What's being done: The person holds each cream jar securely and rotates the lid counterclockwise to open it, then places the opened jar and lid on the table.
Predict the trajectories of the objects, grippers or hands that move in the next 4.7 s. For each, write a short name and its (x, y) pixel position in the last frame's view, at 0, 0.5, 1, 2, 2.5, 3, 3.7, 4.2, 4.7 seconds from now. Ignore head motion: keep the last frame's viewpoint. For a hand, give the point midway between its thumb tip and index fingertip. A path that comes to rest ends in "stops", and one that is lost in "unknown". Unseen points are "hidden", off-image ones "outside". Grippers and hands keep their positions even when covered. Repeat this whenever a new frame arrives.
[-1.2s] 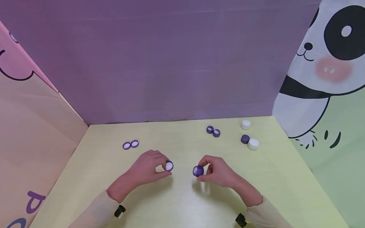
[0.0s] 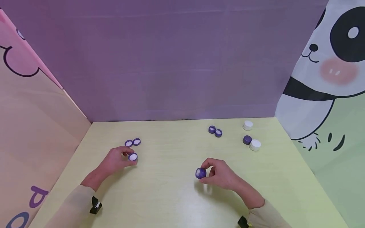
purple jar lid with white liner: (133, 157) (126, 154) (122, 151) stops
purple cream jar body: (201, 173) (201, 172) (203, 173) (206, 171) (216, 161) (219, 154) (225, 143) (226, 139) (226, 137)
left hand: (132, 157) (126, 154) (122, 150) (121, 147) (116, 144) (123, 145) (143, 155) (149, 161) (154, 169)
right hand: (195, 175) (195, 174) (197, 174) (199, 172) (210, 161) (213, 155) (219, 143) (219, 139) (218, 137)

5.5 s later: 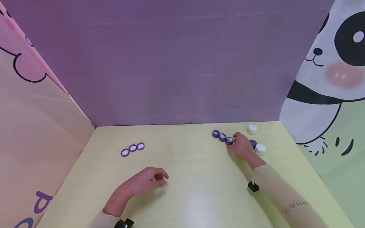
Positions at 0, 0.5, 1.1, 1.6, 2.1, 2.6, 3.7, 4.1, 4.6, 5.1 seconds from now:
purple jar lid with white liner: (253, 142) (253, 142) (253, 142) (252, 142) (251, 142) (246, 140) (222, 152) (212, 159) (201, 167) (198, 171)
purple cream jar body: (253, 146) (253, 146) (253, 146) (251, 145) (250, 144) (247, 143) (225, 155) (216, 161) (205, 168) (203, 172)
left hand: (162, 179) (167, 183) (167, 185) (166, 185) (165, 184) (168, 186) (171, 186) (175, 179) (182, 172) (188, 172)
right hand: (224, 140) (239, 139) (247, 141) (246, 143) (243, 142) (240, 141) (216, 154) (207, 161) (197, 168) (194, 172)

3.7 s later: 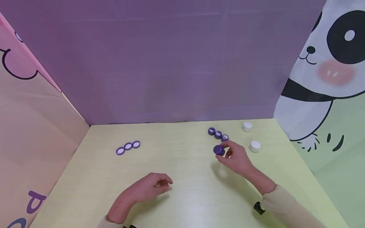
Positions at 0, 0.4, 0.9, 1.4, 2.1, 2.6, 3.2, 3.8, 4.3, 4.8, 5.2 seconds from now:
purple jar lid with white liner: (218, 149) (207, 156) (196, 165) (193, 168) (189, 173) (188, 174) (186, 172) (188, 171) stops
purple cream jar body: (221, 152) (211, 158) (200, 165) (198, 169) (194, 172) stops
left hand: (167, 184) (171, 177) (178, 170) (184, 169) (186, 172) (184, 174) stops
right hand: (212, 151) (203, 158) (193, 166) (190, 170) (185, 173) (185, 175) (182, 173) (184, 172) stops

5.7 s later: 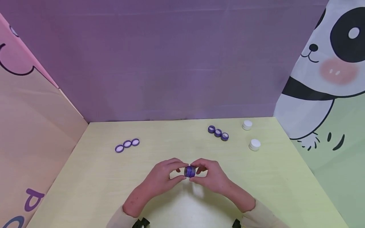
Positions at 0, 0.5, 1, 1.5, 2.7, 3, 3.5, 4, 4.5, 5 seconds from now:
purple jar lid with white liner: (187, 172) (186, 170) (185, 172) (186, 171) (181, 173) (177, 173) (170, 172) (158, 169) (153, 168) (145, 167)
left hand: (183, 170) (181, 169) (180, 173) (182, 170) (178, 173) (174, 175) (166, 177) (157, 169) (154, 168) (147, 168)

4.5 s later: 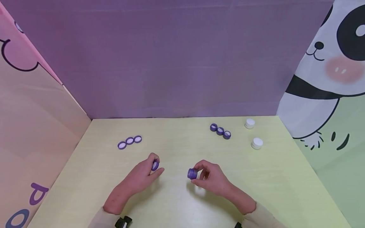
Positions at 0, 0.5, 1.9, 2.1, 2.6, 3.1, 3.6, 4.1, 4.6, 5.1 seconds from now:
purple jar lid with white liner: (155, 165) (147, 164) (127, 154) (124, 154) (118, 154) stops
purple cream jar body: (193, 173) (193, 174) (196, 175) (196, 175) (195, 175) (196, 175) (197, 175) (204, 165) (217, 152) (229, 146)
left hand: (157, 165) (149, 165) (126, 154) (124, 154) (119, 155) (115, 153) (117, 152) (117, 152) (115, 149) (115, 144)

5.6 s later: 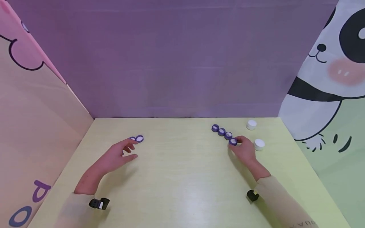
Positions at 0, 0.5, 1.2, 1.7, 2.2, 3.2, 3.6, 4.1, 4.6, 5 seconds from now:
white cream jar with lid: (259, 145) (259, 145) (259, 145) (259, 145) (259, 145) (259, 145) (258, 145) (259, 145) (256, 143) (247, 143)
left hand: (134, 149) (145, 159) (151, 165) (156, 169) (155, 172) (160, 174) (156, 177) (157, 176) (157, 175) (158, 173)
right hand: (226, 141) (229, 140) (229, 139) (229, 138) (248, 136) (252, 148) (250, 146) (250, 146) (247, 144) (237, 143)

